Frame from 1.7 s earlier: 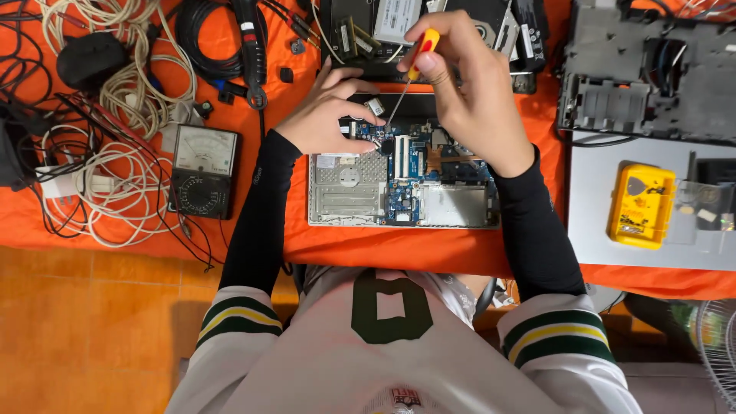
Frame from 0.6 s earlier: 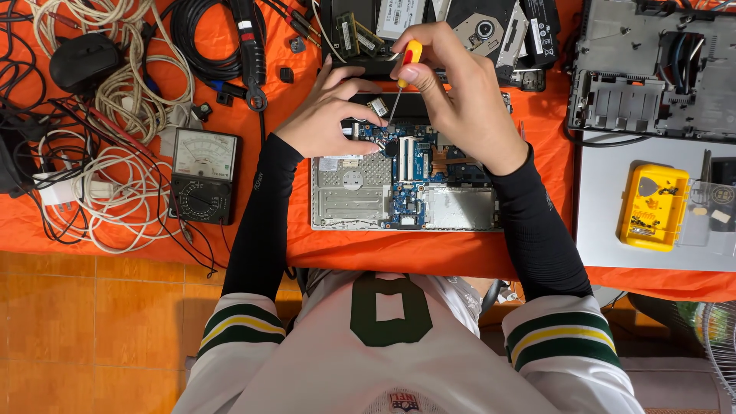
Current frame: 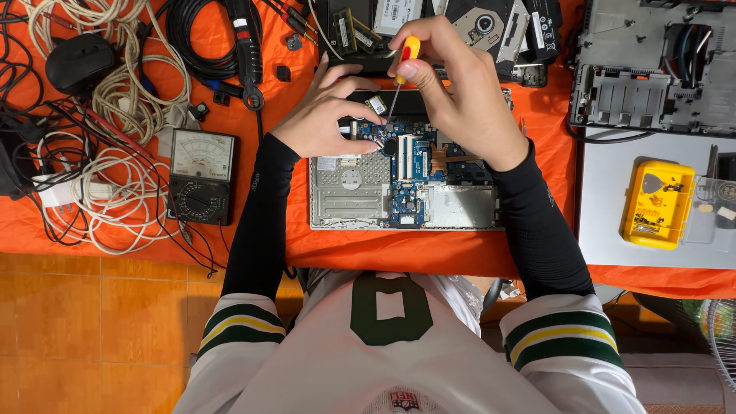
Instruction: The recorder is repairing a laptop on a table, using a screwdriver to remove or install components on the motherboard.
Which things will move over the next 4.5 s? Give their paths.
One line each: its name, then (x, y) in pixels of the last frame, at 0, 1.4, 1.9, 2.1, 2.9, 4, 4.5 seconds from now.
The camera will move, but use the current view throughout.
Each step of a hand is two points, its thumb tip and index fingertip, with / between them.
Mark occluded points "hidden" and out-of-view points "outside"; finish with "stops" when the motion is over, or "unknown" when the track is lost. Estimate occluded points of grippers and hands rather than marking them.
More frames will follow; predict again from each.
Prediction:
yellow and red screwdriver: (401, 76) (400, 83) (407, 84) (409, 84) (402, 97) (394, 110) hidden
left hand: (373, 152)/(377, 132) (376, 150)/(372, 129) (377, 146)/(374, 127) (377, 146)/(376, 119) (383, 156)/(382, 122) (386, 154)/(380, 127) (388, 151)/(385, 115)
right hand: (397, 66)/(402, 49) (396, 74)/(405, 52) (403, 73)/(408, 49) (408, 72)/(410, 49) (395, 99)/(383, 88) (392, 110)/(378, 90) (392, 121)/(373, 98)

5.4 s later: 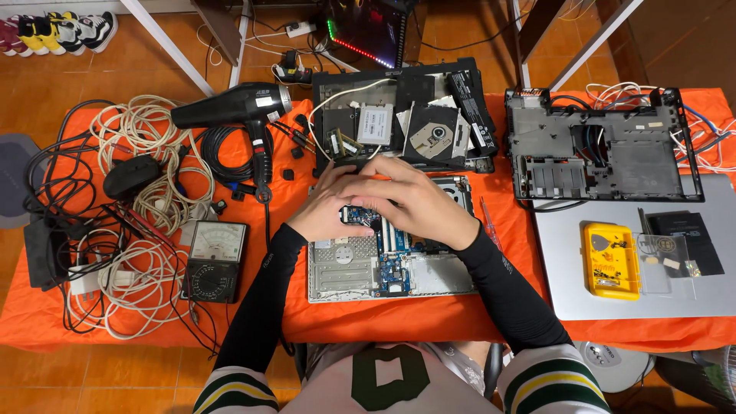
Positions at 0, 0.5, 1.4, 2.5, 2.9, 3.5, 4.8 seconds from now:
left hand: (371, 236)/(374, 187) (370, 233)/(369, 192) (372, 233)/(373, 189) (371, 232)/(364, 205) (372, 233)/(374, 185) (372, 229)/(372, 186) (371, 231)/(371, 194)
right hand: (357, 207)/(342, 191) (360, 204)/(344, 183) (359, 205)/(341, 185) (367, 196)/(346, 176) (363, 205)/(346, 187) (362, 200)/(343, 181) (361, 199)/(343, 179)

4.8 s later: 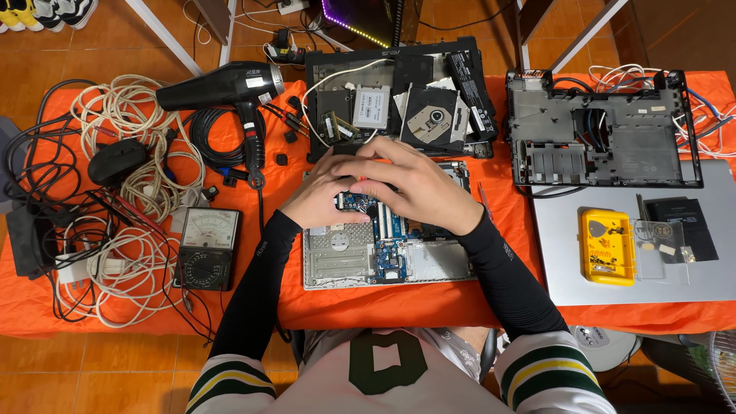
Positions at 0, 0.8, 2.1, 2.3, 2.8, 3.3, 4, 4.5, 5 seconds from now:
left hand: (367, 223)/(367, 186) (367, 222)/(362, 187) (364, 223)/(366, 182) (363, 223)/(360, 186) (364, 225)/(357, 193) (364, 225)/(362, 192) (363, 230)/(355, 207) (360, 232)/(354, 207) (361, 235)/(351, 213)
right hand: (356, 189)/(337, 168) (364, 186)/(341, 158) (359, 189)/(341, 169) (363, 188)/(342, 166) (366, 185)/(349, 162) (369, 187)/(353, 160) (365, 185)/(351, 161) (356, 184)/(343, 159) (352, 186)/(340, 159)

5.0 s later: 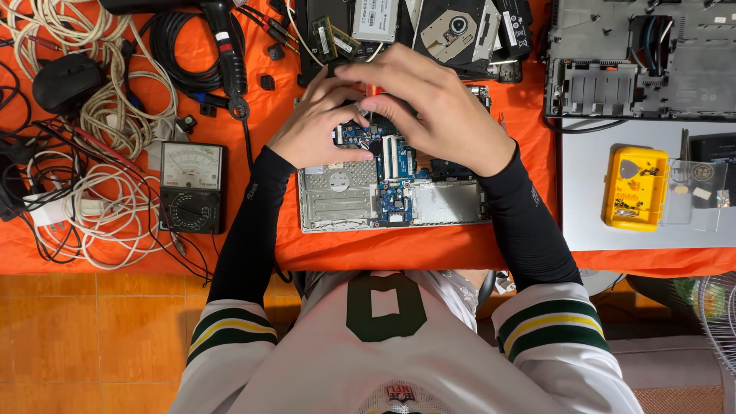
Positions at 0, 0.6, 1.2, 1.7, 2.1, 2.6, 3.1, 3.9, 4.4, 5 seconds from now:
yellow and red screwdriver: (373, 94) (372, 99) (372, 100) (372, 98) (371, 97) (373, 96) (371, 103) (374, 101) (369, 98) (366, 109)
left hand: (369, 159)/(357, 131) (369, 162)/(357, 136) (368, 162)/(358, 135) (363, 157)/(356, 134) (365, 158)/(357, 133) (366, 158)/(357, 133) (368, 155)/(360, 127) (372, 150)/(364, 120) (370, 151)/(363, 121) (372, 149)/(365, 115)
right hand: (362, 111)/(345, 72) (364, 111)/(350, 74) (365, 113)/(348, 79) (366, 107)/(347, 74) (363, 113)/(347, 75) (367, 110)/(345, 70) (364, 119)/(342, 80) (372, 114)/(345, 67) (369, 111)/(342, 66) (360, 123)/(335, 88)

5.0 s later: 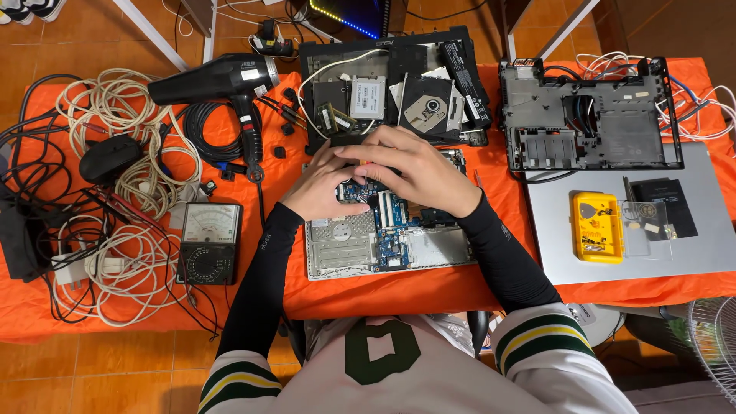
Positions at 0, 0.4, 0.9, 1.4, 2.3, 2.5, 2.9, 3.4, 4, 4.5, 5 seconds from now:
left hand: (366, 210)/(359, 185) (365, 209)/(358, 187) (365, 208)/(361, 180) (364, 208)/(357, 186) (364, 212)/(356, 188) (363, 211)/(356, 189) (361, 219)/(353, 196) (361, 219)/(352, 199) stops
right hand: (359, 175)/(341, 150) (362, 168)/(343, 136) (358, 175)/(341, 145) (363, 167)/(344, 140) (358, 176)/(338, 150) (363, 167)/(343, 137) (357, 173)/(341, 144) (362, 165)/(347, 135) (360, 168)/(346, 140) stops

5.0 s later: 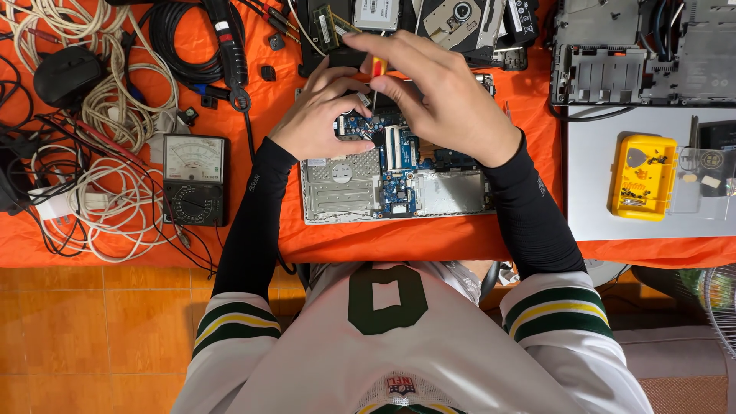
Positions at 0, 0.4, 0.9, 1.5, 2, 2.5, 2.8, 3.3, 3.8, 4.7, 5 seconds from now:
yellow and red screwdriver: (377, 77) (377, 79) (380, 78) (667, 168) outside outside outside outside outside outside (710, 153)
left hand: (368, 148)/(359, 123) (369, 148)/(360, 123) (370, 150)/(360, 126) (374, 144)/(368, 117) (394, 142)/(387, 116) (393, 145)/(389, 117) (394, 146)/(390, 118) (395, 147)/(391, 118) (395, 147)/(390, 119) (390, 151)/(383, 121) (406, 170)/(403, 106)
right hand: (372, 90)/(355, 50) (371, 87)/(353, 52) (378, 82)/(359, 49) (595, 43)/(645, 31) outside outside outside outside outside outside outside

